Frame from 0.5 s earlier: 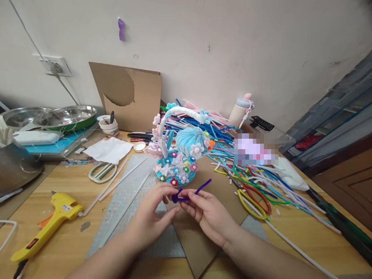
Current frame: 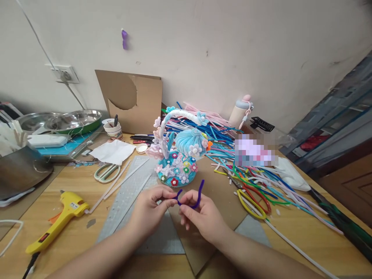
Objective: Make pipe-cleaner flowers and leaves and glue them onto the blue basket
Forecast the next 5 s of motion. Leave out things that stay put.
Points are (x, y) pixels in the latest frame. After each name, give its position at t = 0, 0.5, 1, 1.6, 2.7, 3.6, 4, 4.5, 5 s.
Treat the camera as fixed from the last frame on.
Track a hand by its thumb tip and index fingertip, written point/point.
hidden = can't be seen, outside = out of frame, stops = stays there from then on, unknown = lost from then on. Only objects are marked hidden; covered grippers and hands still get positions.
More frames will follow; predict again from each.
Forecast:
purple pipe cleaner: (187, 204) (185, 200) (182, 205) (180, 208) (181, 201) (187, 215) (187, 217) (188, 220) (185, 212)
left hand: (176, 198)/(176, 199) (175, 198)/(171, 200) (183, 214)/(178, 214) (182, 223)/(174, 227) (173, 198)/(175, 194) (174, 209)/(178, 212) (178, 214)/(180, 209) (180, 217)/(177, 217) (180, 212)/(174, 213)
right hand: (179, 206)/(181, 204) (186, 202)/(184, 205) (187, 200)/(180, 207) (183, 205)/(188, 219) (186, 197)/(188, 207) (188, 187)/(184, 208) (179, 206)/(179, 219) (179, 210)/(185, 221) (180, 220)/(180, 222)

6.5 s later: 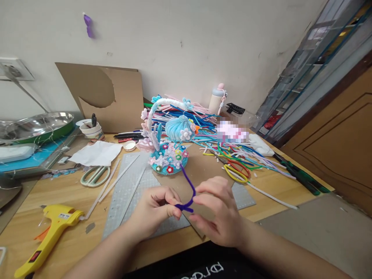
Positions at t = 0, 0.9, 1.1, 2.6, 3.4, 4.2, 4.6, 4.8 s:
purple pipe cleaner: (187, 205) (183, 205) (179, 203) (189, 204) (193, 207) (192, 200) (183, 191) (180, 193)
left hand: (185, 211)/(177, 214) (178, 201)/(173, 209) (176, 198)/(170, 208) (179, 196)/(173, 203) (182, 200)/(176, 206) (178, 193)/(172, 202) (179, 200)/(175, 204) (176, 196)/(172, 202)
right hand: (195, 211)/(193, 204) (187, 207)/(181, 205) (188, 207)/(176, 205) (181, 202)/(181, 209) (186, 206)/(186, 215) (183, 203)/(180, 203) (180, 196)/(188, 208) (189, 191)/(189, 212)

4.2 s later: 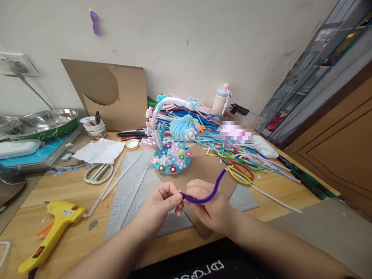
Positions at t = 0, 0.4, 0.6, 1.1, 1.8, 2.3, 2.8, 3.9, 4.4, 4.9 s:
purple pipe cleaner: (198, 201) (188, 191) (185, 193) (216, 198) (228, 174) (220, 173) (221, 174) (235, 157) (233, 158) (213, 171)
red and yellow handled scissors: (238, 171) (238, 171) (238, 171) (238, 171) (230, 162) (232, 171) (235, 159) (241, 190) (241, 190) (241, 180)
left hand: (183, 193)/(177, 202) (185, 199)/(180, 204) (181, 196)/(177, 202) (218, 195)/(209, 203) (220, 173)/(217, 176) (213, 169)/(206, 174) (214, 168)/(209, 174) (226, 155)/(222, 160) (229, 157)/(222, 161) (227, 155)/(219, 157)
right hand: (188, 203)/(186, 203) (186, 196)/(193, 208) (195, 191)/(194, 212) (221, 201)/(220, 209) (233, 163)/(233, 171) (243, 173)/(240, 172) (237, 158)/(234, 156) (233, 183)/(232, 188) (236, 178)/(233, 192) (231, 167)/(237, 185)

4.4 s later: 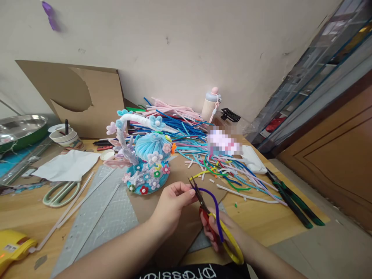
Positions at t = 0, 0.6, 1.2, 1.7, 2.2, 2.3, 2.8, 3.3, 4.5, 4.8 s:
purple pipe cleaner: (203, 191) (178, 207) (150, 224) hidden hidden hidden hidden hidden hidden hidden
red and yellow handled scissors: (213, 225) (218, 207) (195, 182) stops
left hand: (197, 191)/(191, 194) (203, 179)/(195, 181) (152, 227)/(149, 225) (111, 251)/(115, 258) (111, 250)/(114, 258) (112, 251)/(114, 255) (112, 253)/(116, 251) (111, 256)/(117, 255) (115, 254)/(116, 247) (115, 254)/(117, 242)
right hand: (205, 216)/(205, 226) (207, 193)/(213, 214) (196, 179)/(197, 180) (209, 177)/(206, 178) stops

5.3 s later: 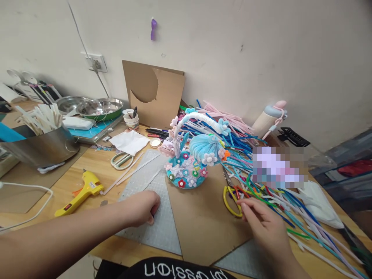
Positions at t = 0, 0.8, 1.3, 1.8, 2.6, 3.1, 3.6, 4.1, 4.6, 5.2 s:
purple pipe cleaner: hidden (175, 197) (184, 202) (183, 204) (182, 202) (185, 206) (186, 204) (186, 209) (185, 213) (187, 210)
left hand: (148, 222)/(152, 217) (176, 201)/(170, 202) (186, 205)/(186, 204) (187, 210)/(185, 207) (186, 206)/(181, 204) (187, 211)/(183, 208) (186, 208)/(185, 202) (184, 209)/(184, 208) (183, 208)/(183, 211) (182, 210)/(186, 208)
right hand: (242, 206)/(237, 205) (188, 198)/(183, 198) (186, 193)/(185, 200) (184, 205)/(183, 205) (184, 204)/(184, 205) (186, 208)/(185, 209) (187, 204)/(187, 207) (187, 208)/(185, 211) (186, 211)/(184, 216) (190, 209)/(188, 213)

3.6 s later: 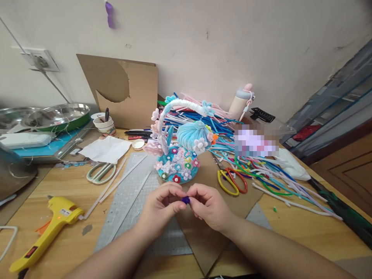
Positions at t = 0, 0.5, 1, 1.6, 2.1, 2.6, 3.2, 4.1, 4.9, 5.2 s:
purple pipe cleaner: (186, 200) (187, 205) (187, 209) (189, 205) (185, 205) (185, 202) (186, 208) (185, 211) (186, 223) (186, 227)
left hand: (187, 204)/(184, 198) (185, 206)/(185, 204) (184, 204)/(184, 208) (184, 207)/(187, 203) (183, 206)/(184, 205) (184, 196)/(183, 199) (186, 204)/(182, 208) (186, 204)/(183, 209) (190, 218)/(184, 214) (190, 223)/(186, 216)
right hand: (187, 200)/(188, 203) (188, 203)/(187, 208) (188, 207)/(186, 213) (191, 203)/(190, 209) (189, 204)/(187, 211) (186, 199)/(187, 202) (184, 203)/(187, 201) (185, 207)/(190, 205) (186, 219)/(184, 216) (185, 221)/(185, 220)

